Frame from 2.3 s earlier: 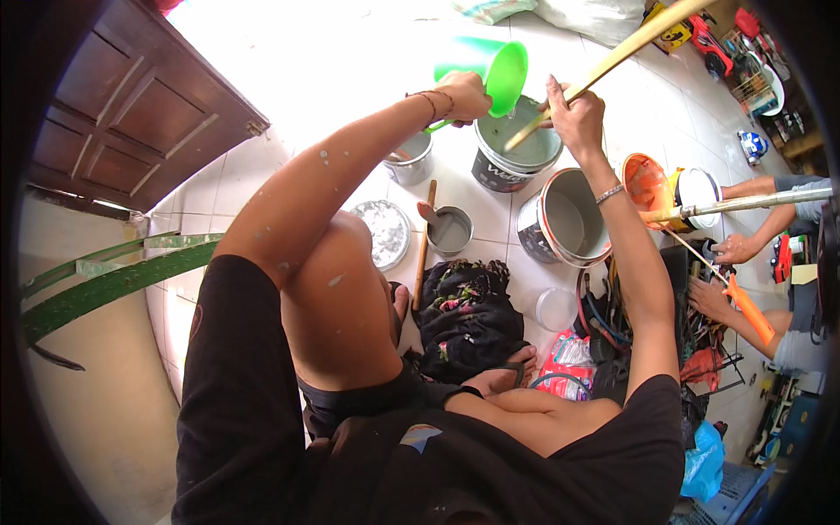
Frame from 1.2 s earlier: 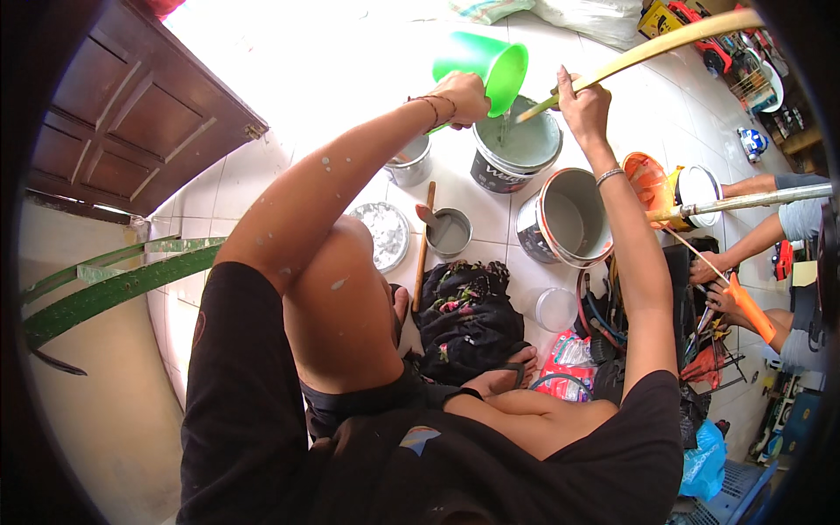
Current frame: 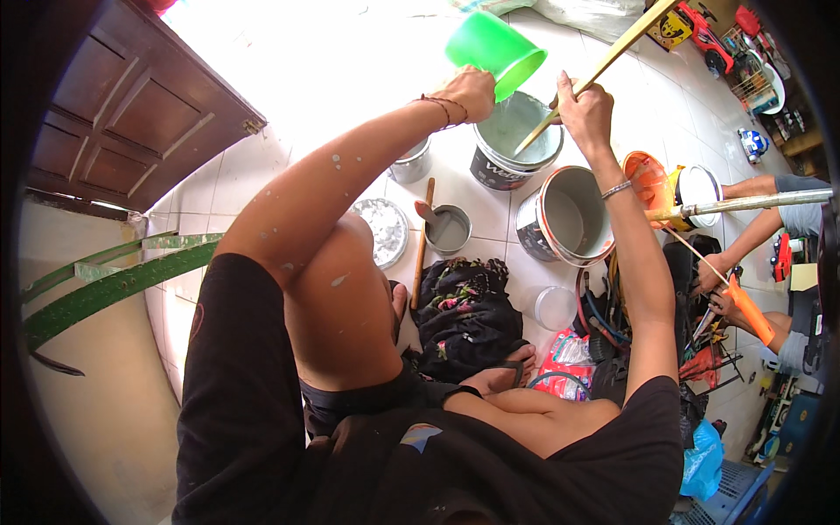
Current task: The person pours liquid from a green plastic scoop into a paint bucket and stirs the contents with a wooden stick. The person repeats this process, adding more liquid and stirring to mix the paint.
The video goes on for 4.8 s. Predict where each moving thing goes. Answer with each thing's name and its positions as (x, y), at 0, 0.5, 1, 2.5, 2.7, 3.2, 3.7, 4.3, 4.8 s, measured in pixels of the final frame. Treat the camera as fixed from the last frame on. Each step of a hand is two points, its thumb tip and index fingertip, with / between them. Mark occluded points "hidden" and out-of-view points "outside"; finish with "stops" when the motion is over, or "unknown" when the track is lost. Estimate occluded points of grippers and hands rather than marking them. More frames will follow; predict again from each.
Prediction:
green plastic scoop: (495, 56) (500, 51) (491, 25) (354, 10) (369, 11) (281, 126) (253, 142) (257, 128) (253, 142)
long wooden stirring stick: (601, 68) (605, 66) (589, 61) (569, 46) (578, 48) (585, 50) (593, 57) (596, 60) (605, 56)
left hand: (481, 102)/(479, 105) (482, 94)/(480, 97) (488, 48)/(475, 68) outside outside outside outside (228, 12)/(263, 12) (221, 28)/(254, 32)
right hand: (556, 73)/(562, 101) (560, 74)/(564, 101) (542, 69)/(543, 98) (541, 56)/(544, 95) (539, 44)/(540, 77) (550, 45)/(549, 79) (554, 60)/(548, 90) (556, 62)/(552, 93) (569, 58)/(575, 91)

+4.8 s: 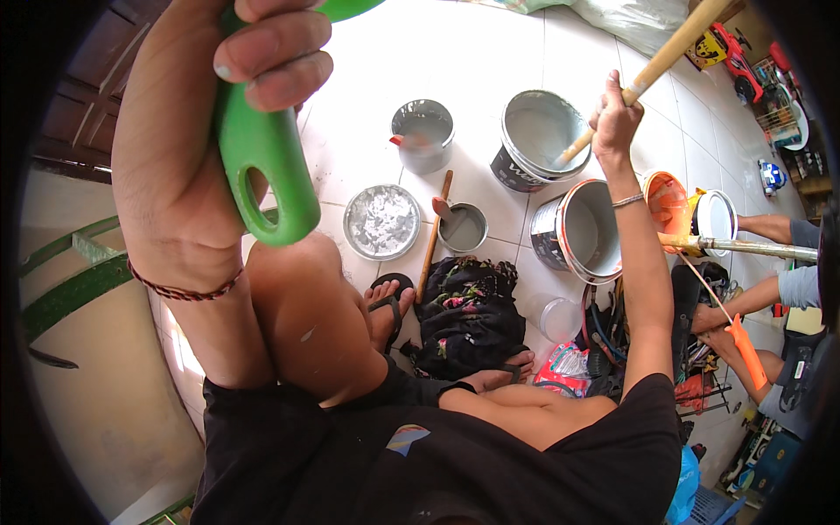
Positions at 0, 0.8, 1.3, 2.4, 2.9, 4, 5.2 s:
green plastic scoop: (262, 138) (300, 125) (294, 120) (288, 122) (280, 129) (276, 127) outside
long wooden stirring stick: (648, 75) (627, 60) (643, 71) (625, 75) (633, 69) (617, 68) (608, 77)
left hand: outside/(272, 3) outside/(312, 7) outside outside (253, 2)/(299, 7) outside outside
right hand: (611, 70)/(613, 105) (594, 46)/(586, 77) (609, 50)/(604, 87) (582, 70)/(575, 104) (596, 66)/(595, 101) (592, 59)/(589, 100) (572, 63)/(572, 108)

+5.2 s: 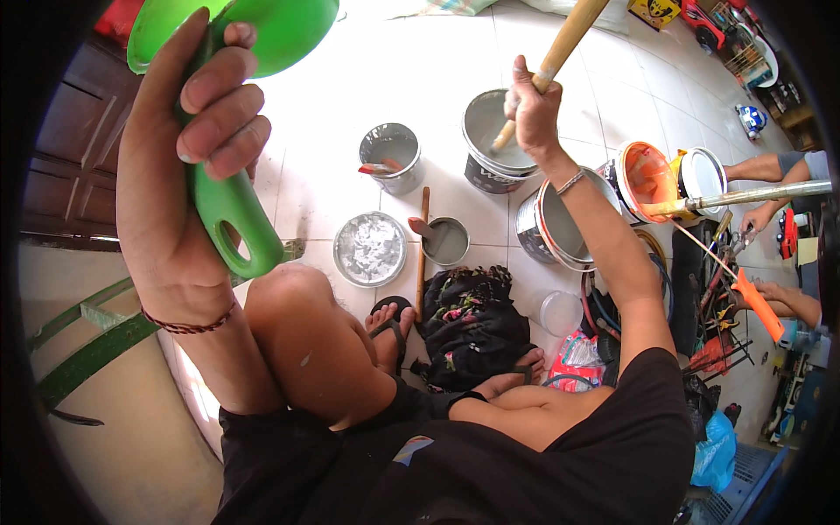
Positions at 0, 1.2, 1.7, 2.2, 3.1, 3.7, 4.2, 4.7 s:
green plastic scoop: (269, 33) (254, 38) (260, 42) (223, 21) (249, 4) (240, 4) (204, 26) (205, 20)
long wooden stirring stick: (554, 60) (542, 48) (537, 48) (529, 41) (516, 27) (522, 31) outside outside
left hand: (187, 40)/(226, 38) (181, 43)/(221, 36) (174, 50)/(211, 46) (141, 76)/(178, 71) (155, 65)/(182, 66) (156, 65)/(184, 62) (135, 84)/(167, 70) (139, 76)/(166, 65)
right hand: (515, 56)/(525, 101) (516, 47)/(522, 86) (513, 48)/(523, 86) (503, 53)/(505, 60) (509, 40)/(514, 85) (506, 34)/(505, 79) (483, 32)/(475, 67) (484, 35)/(475, 60)

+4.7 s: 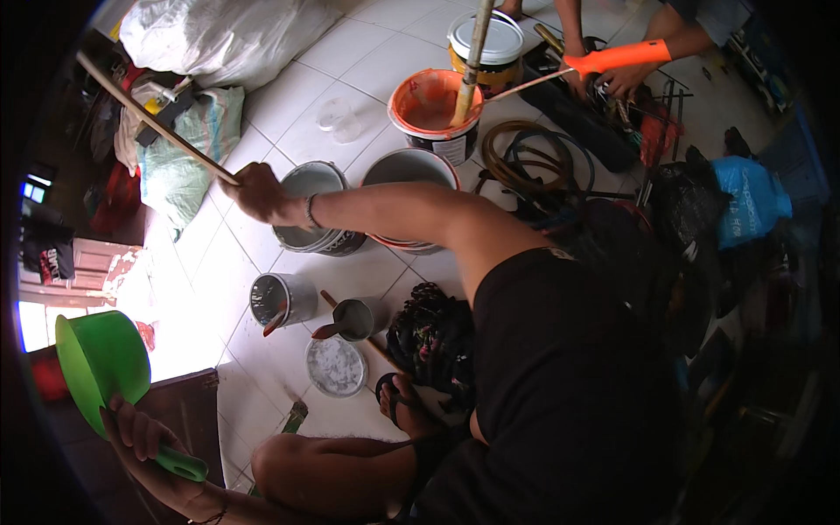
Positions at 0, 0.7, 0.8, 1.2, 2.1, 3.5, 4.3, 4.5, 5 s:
green plastic scoop: (102, 367) (106, 349) (106, 354) (107, 347) (123, 246) (130, 269) (132, 246) (142, 232) (120, 253)
long wooden stirring stick: (197, 155) (209, 154) (217, 161) (217, 171) (204, 237) (192, 249) (194, 240) (196, 230) (191, 213)
left hand: (107, 417)/(112, 404) (107, 408)/(114, 395) (108, 415)/(115, 400) (108, 403)/(116, 387) (176, 210)/(178, 197) (155, 235)/(156, 220) (169, 220)/(174, 204) (178, 214)/(189, 196) (144, 222)/(149, 209)
right hand: (220, 184)/(238, 199) (224, 172)/(251, 188) (223, 174)/(255, 188) (221, 195)/(243, 210) (368, 248)/(362, 236) (587, 96)/(590, 80) (378, 201)/(373, 178) (274, 246)/(260, 195) (245, 226)/(249, 222)

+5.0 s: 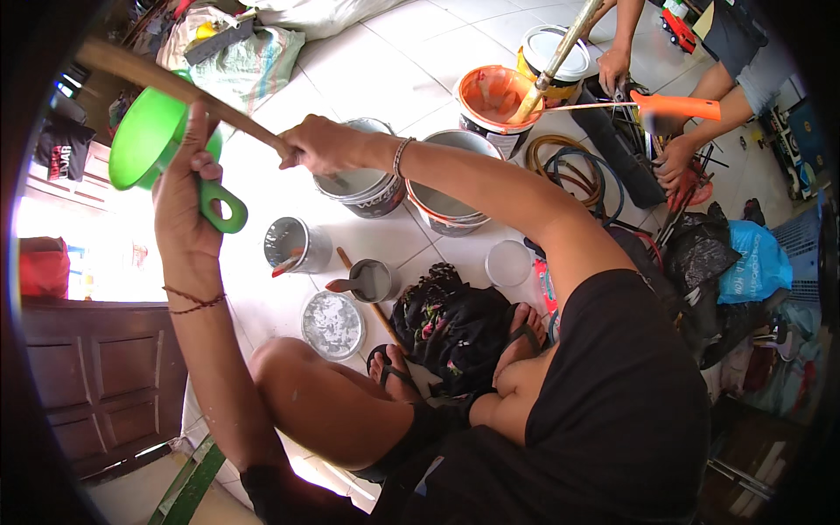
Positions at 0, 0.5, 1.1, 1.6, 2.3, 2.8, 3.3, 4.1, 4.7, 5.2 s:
green plastic scoop: (160, 138) (129, 179) (125, 195) (127, 193) (109, 201) (100, 227) (117, 202) (120, 190) (110, 213) (172, 233)
long wooden stirring stick: (245, 125) (246, 109) (270, 81) (267, 74) (310, 87) (331, 82) (321, 69) (293, 68) (344, 59) (348, 56)
left hand: (201, 112)/(206, 104) (121, 177)/(144, 154) (107, 204)/(133, 175) (106, 209)/(130, 177) (113, 191)/(137, 167) (109, 194)/(121, 176) (103, 207)/(122, 181) (110, 202)/(130, 181) (116, 185)/(136, 162) (117, 172)/(140, 153)
right hand: (291, 158)/(295, 155) (279, 156)/(291, 148) (298, 133)/(310, 129) (299, 127)/(312, 119) (308, 132)/(317, 130) (317, 120)/(324, 115) (320, 113)/(331, 110) (321, 119)/(330, 115) (323, 108)/(332, 104) (326, 105)/(337, 102)

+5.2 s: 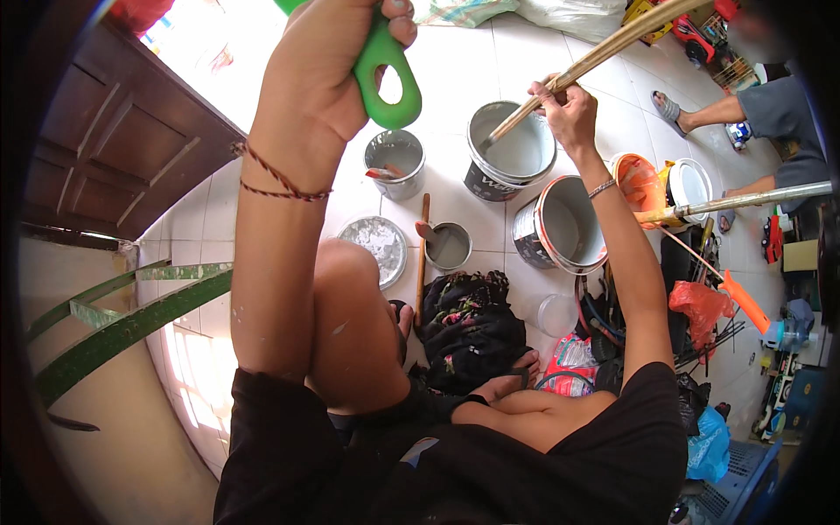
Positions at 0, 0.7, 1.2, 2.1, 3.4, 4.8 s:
green plastic scoop: (381, 59) (388, 65) (387, 69) (386, 83) (388, 74) (410, 29)
long wooden stirring stick: (580, 68) (582, 60) (575, 58) (601, 72) (590, 68) (626, 76)
left hand: outside outside outside outside outside (427, 31)/(416, 51)
right hand: (534, 85)/(539, 89) (546, 89)/(554, 89) (542, 88)/(549, 89) (550, 82)/(558, 83) (545, 80)/(549, 82) (590, 79)/(591, 81)

